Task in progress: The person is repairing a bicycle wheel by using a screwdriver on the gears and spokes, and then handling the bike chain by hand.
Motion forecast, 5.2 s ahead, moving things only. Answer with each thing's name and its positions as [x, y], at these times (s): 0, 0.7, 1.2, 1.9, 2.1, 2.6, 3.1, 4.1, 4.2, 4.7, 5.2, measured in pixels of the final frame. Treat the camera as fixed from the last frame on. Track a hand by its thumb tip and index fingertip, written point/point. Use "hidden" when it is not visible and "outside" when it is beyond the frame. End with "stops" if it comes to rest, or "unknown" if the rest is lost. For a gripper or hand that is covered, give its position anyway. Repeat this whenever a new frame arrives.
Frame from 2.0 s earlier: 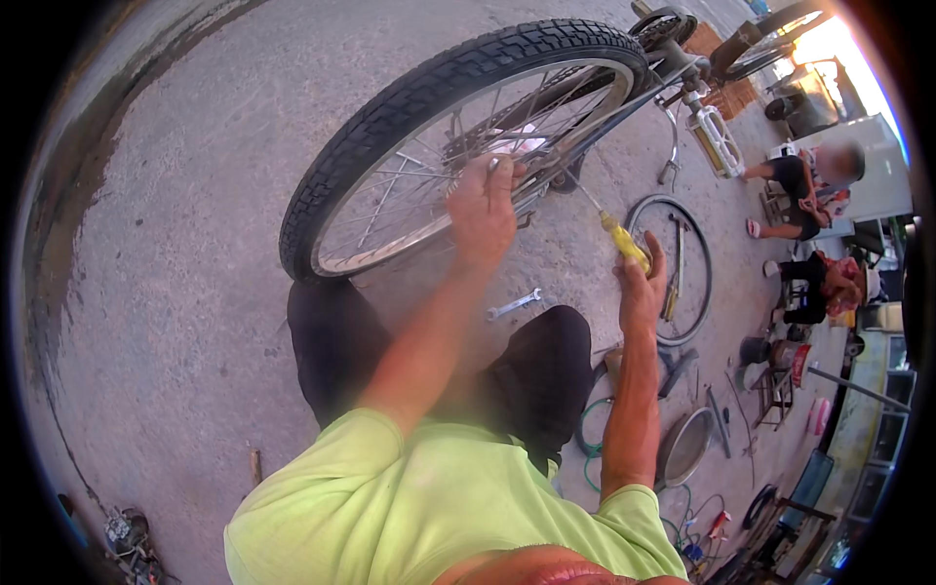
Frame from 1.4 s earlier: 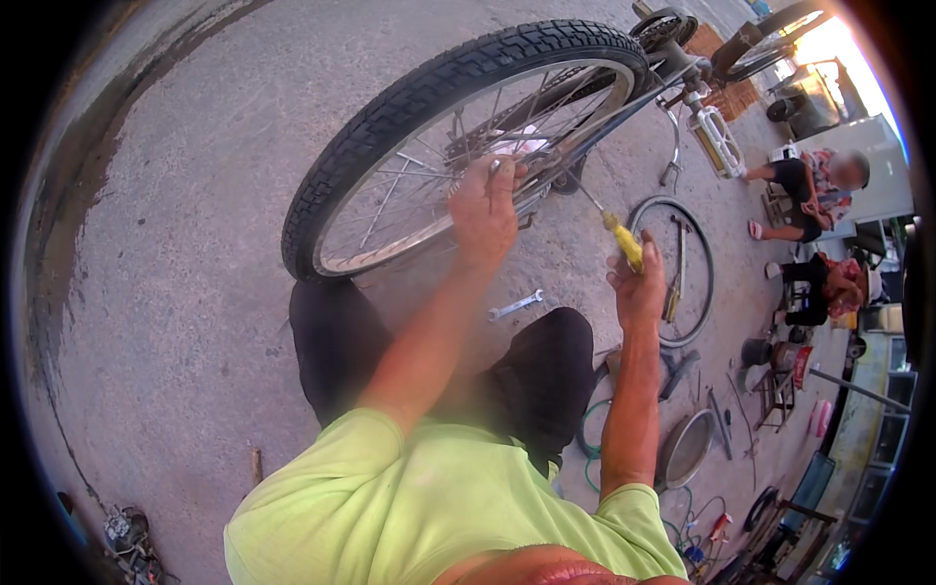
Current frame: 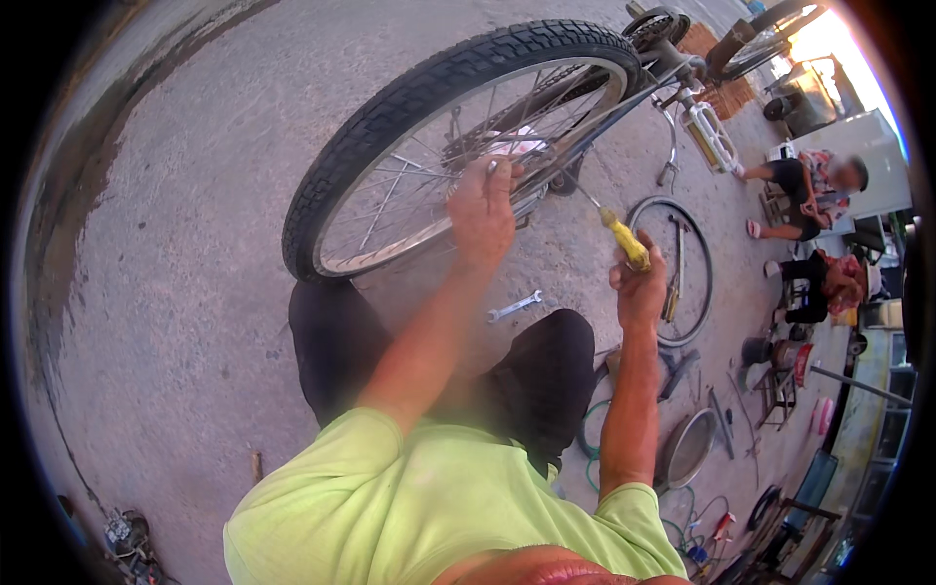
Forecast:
yellow-handled screwdriver: [617, 228] [611, 228] [609, 227] [606, 225] [605, 228] [604, 229] [605, 232] [611, 239] [611, 238] [587, 258] [553, 326]
small thin metal wrench: [493, 167] [492, 167] [487, 174] [502, 311] [504, 337] hidden hidden hidden hidden hidden hidden
left hand: [504, 164]/[505, 161] [502, 165]/[505, 162] [496, 172]/[500, 164] [510, 295]/[507, 287] [536, 210]/[530, 201] [541, 159]/[521, 138] [547, 156]/[532, 158] [542, 158]/[532, 155] [541, 158]/[532, 155] [544, 155]/[535, 158] [554, 133]/[543, 151]
right hand: [645, 252]/[635, 233] [631, 250]/[640, 232] [624, 253]/[629, 235] [627, 251]/[624, 238] [622, 252]/[619, 239] [601, 246]/[598, 237] [599, 242]/[587, 240] [591, 256]/[597, 241] [590, 255]/[596, 241] [569, 260]/[577, 247] [544, 158]/[537, 167]

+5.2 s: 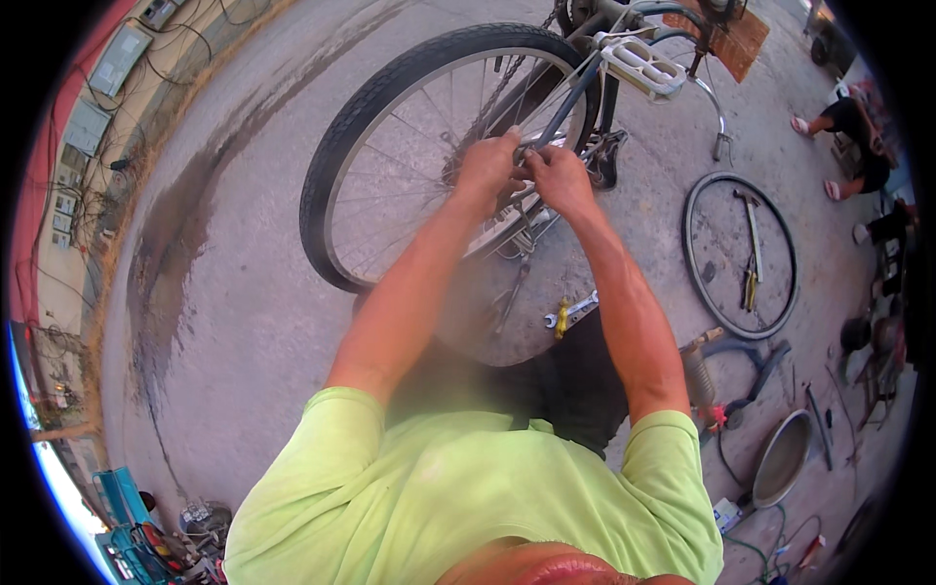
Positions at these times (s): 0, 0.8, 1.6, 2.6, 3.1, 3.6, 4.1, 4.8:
left hand: [517, 129]/[524, 148] [523, 136]/[530, 153] [522, 140]/[527, 155] [527, 149]/[531, 151] [521, 156]/[527, 148] [474, 192]/[473, 176] [468, 274]/[470, 264] [581, 317]/[582, 314]
right hand: [529, 154]/[534, 165] [528, 157]/[534, 161] [528, 159]/[535, 158] [571, 146]/[561, 146] [541, 140]/[520, 138] [570, 165]/[558, 162] [578, 175]/[570, 182] [638, 224]/[631, 234]

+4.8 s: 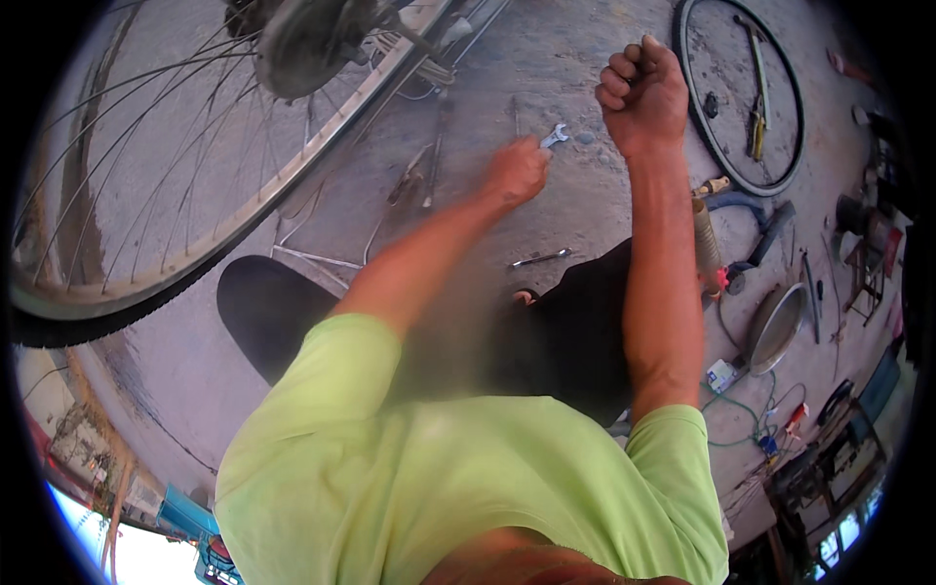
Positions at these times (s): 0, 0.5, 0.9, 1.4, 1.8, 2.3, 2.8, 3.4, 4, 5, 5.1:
left hand: [542, 161]/[541, 157] [549, 159]/[546, 158] [556, 155]/[554, 154] [468, 195]/[474, 195] [338, 409]/[339, 397] [32, 261]/[55, 248] outside [168, 22]/[193, 24] outside [263, 63]/[279, 124] [272, 60]/[288, 120]
right hand: [646, 39]/[633, 54] [624, 35]/[610, 57] [599, 40]/[587, 57] [483, 115]/[487, 124] [345, 410]/[358, 407] [299, 367]/[310, 377] [274, 233]/[260, 226] [293, 197]/[295, 213] [241, 175]/[238, 211] [418, 113]/[396, 131] [431, 128]/[415, 152]

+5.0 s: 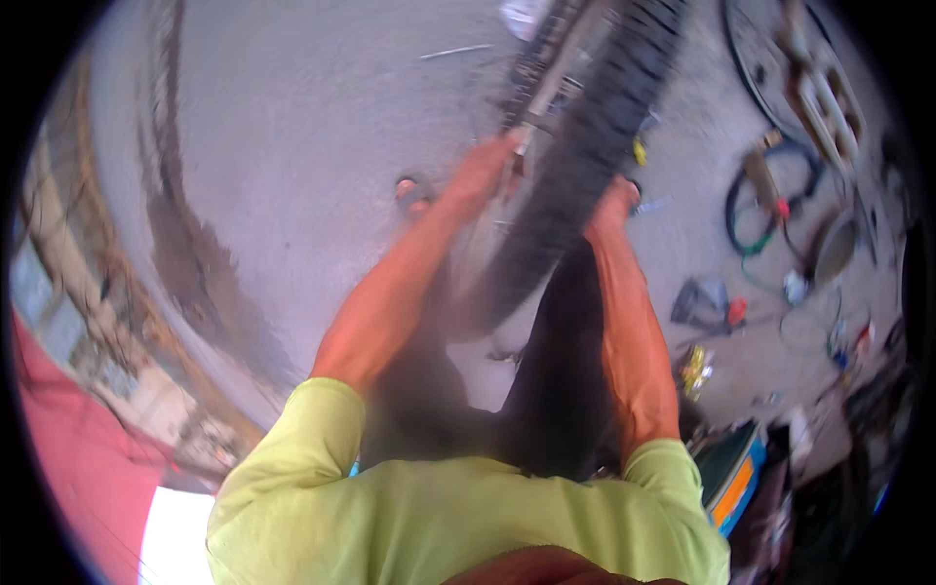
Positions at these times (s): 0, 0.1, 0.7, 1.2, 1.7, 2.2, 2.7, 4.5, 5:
bicycle chain: [544, 66] [566, 52] [619, 33] [603, 16] [570, 23] [550, 16] hidden outside outside
left hand: [515, 136]/[523, 166] [524, 136]/[531, 164] [536, 134]/[541, 151] [525, 138]/[530, 155] [516, 134]/[519, 158] [537, 67]/[532, 53] [573, 16]/[574, 7] outside [496, 177]/[491, 173]
right hand: [601, 154]/[583, 158] [603, 155]/[595, 169] [609, 157]/[603, 169] [599, 164]/[590, 163] [599, 152]/[587, 166] [563, 206]/[554, 208] [551, 202]/[542, 203] [566, 207]/[556, 212] [582, 189]/[568, 194]

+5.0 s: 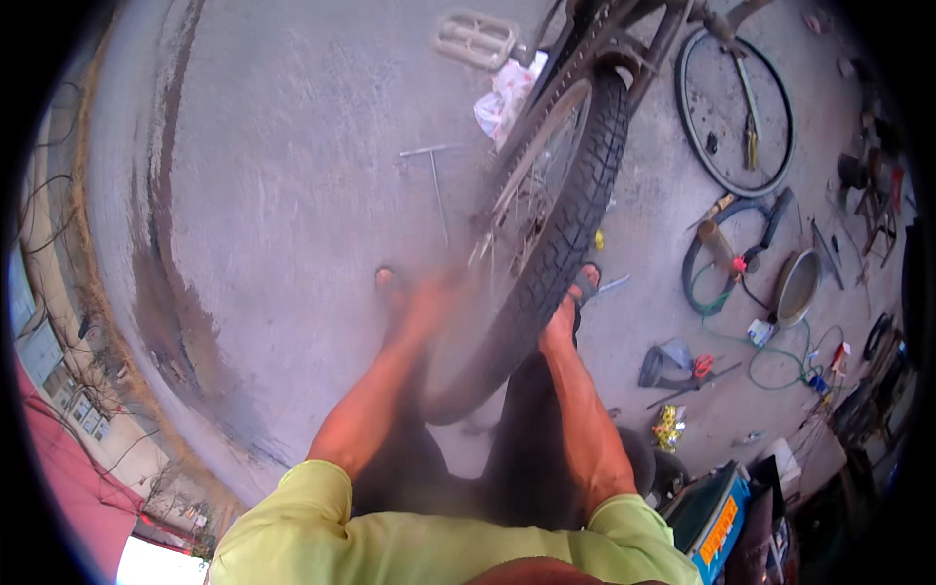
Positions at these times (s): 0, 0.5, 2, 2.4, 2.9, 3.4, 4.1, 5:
bicycle chain: [548, 95] [548, 95] [548, 95] [548, 95] [548, 95] [548, 95] [548, 95] [555, 127]
bicycle crank with pedals: [739, 18] [739, 18] [739, 18] outside [702, 32] [720, 34] stops
left hand: [465, 278]/[461, 272] [509, 285]/[501, 272] [491, 111]/[482, 107] [472, 50]/[494, 63] outside [472, 257]/[461, 252] [491, 260]/[489, 263] [491, 222]/[485, 210]
right hand: [542, 283]/[530, 287] [549, 280]/[543, 275] [643, 220]/[631, 220] outside/[754, 6] outside/[699, 23] [701, 126]/[677, 144] [547, 292]/[543, 283] [514, 305]/[507, 302]

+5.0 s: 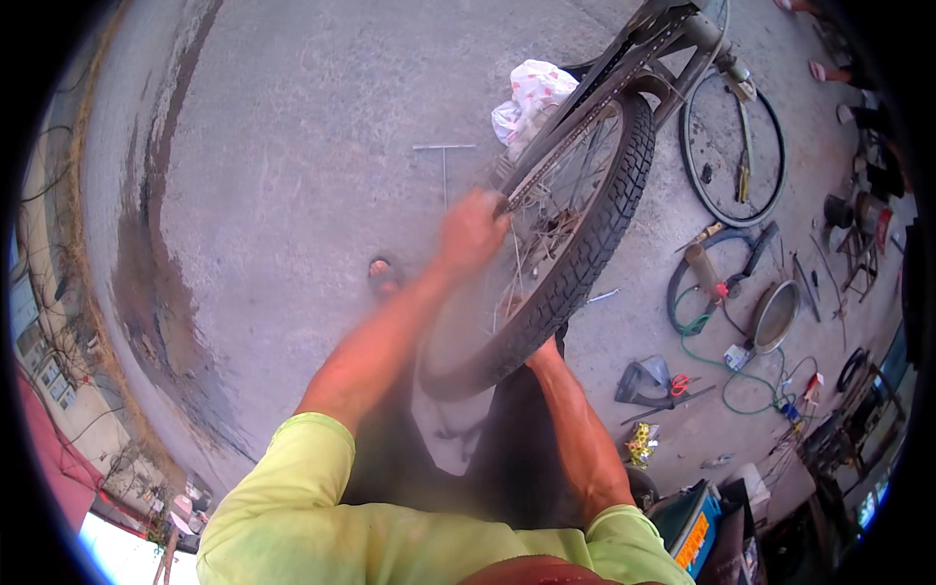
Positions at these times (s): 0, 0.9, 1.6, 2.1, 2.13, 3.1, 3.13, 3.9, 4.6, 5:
bicycle rear wheel: [544, 241] [544, 241] [544, 241] [544, 241] [544, 241] [484, 251] [484, 249] [489, 236] [489, 247] [473, 247]
bicycle chain: [570, 139] [562, 149] [563, 139] [511, 167] [509, 168] hidden hidden [573, 139] [573, 139] hidden
left hand: [506, 217]/[501, 205] [483, 241]/[478, 227] [465, 222]/[457, 213] [472, 242]/[461, 231] [477, 251]/[467, 239] [486, 268]/[481, 265] [485, 268]/[480, 265] [484, 274]/[476, 260] [478, 285]/[469, 267] [467, 287]/[458, 266]
right hand: [514, 302]/[506, 299] [513, 306]/[503, 301] [513, 315]/[505, 314] [513, 303]/[509, 296] [515, 303]/[512, 295] [510, 280]/[509, 274] [512, 280]/[511, 275] [584, 222]/[578, 214] [576, 243]/[576, 239] [553, 280]/[549, 268]

